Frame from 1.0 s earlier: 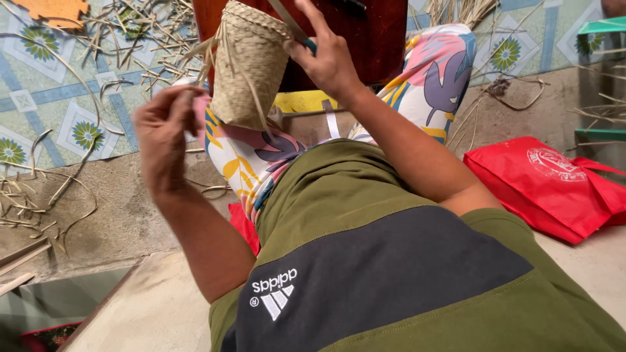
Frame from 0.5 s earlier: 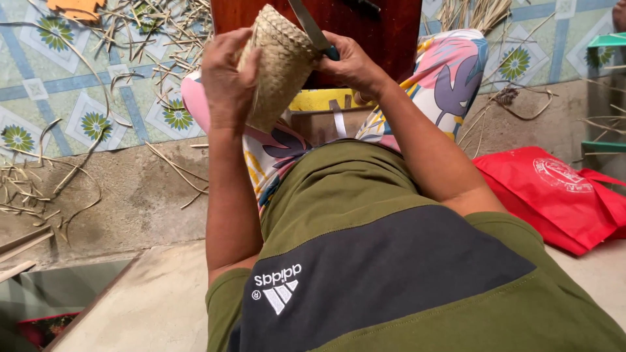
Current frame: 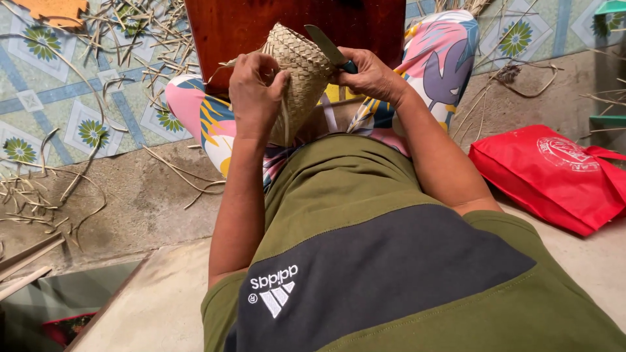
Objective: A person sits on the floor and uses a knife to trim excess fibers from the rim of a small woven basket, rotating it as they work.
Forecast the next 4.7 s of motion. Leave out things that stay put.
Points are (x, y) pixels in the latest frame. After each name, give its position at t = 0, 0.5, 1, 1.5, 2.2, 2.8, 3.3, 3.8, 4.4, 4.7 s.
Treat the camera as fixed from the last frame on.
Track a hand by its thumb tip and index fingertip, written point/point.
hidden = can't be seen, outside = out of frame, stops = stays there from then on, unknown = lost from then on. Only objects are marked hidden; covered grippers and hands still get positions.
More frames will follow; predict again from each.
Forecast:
knife with teal handle: (333, 52) (331, 49) (313, 77) (302, 70) (300, 29) (328, 52) (328, 54) (327, 58) (333, 75) (316, 78)
left hand: (285, 72)/(273, 72) (282, 79)/(284, 79) (287, 77)/(289, 77) (291, 80)/(292, 74) (156, 83)/(145, 81) (291, 93)/(292, 89) (294, 96)/(290, 99) (300, 107)/(297, 99) (305, 82)/(312, 88) (307, 84)/(315, 90)
right hand: (333, 80)/(327, 71) (336, 79)/(331, 70) (328, 94)/(328, 95) (320, 88)/(321, 90) (310, 58)/(314, 56) (324, 77)/(320, 69) (326, 79)/(323, 73) (329, 84)/(323, 73) (340, 73)/(336, 93) (327, 82)/(330, 105)

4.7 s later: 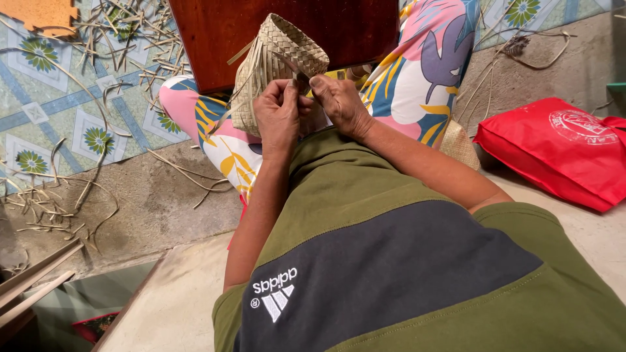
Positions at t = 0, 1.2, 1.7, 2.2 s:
knife with teal handle: (300, 75) (305, 75) (314, 96) (335, 46)
left hand: (291, 82)/(301, 87) (295, 80)/(301, 83) (293, 97)/(300, 99) (219, 75)/(221, 73)
right hand: (312, 79)/(318, 102) (316, 75)/(316, 94) (317, 74)/(319, 90) (338, 69)/(332, 62)

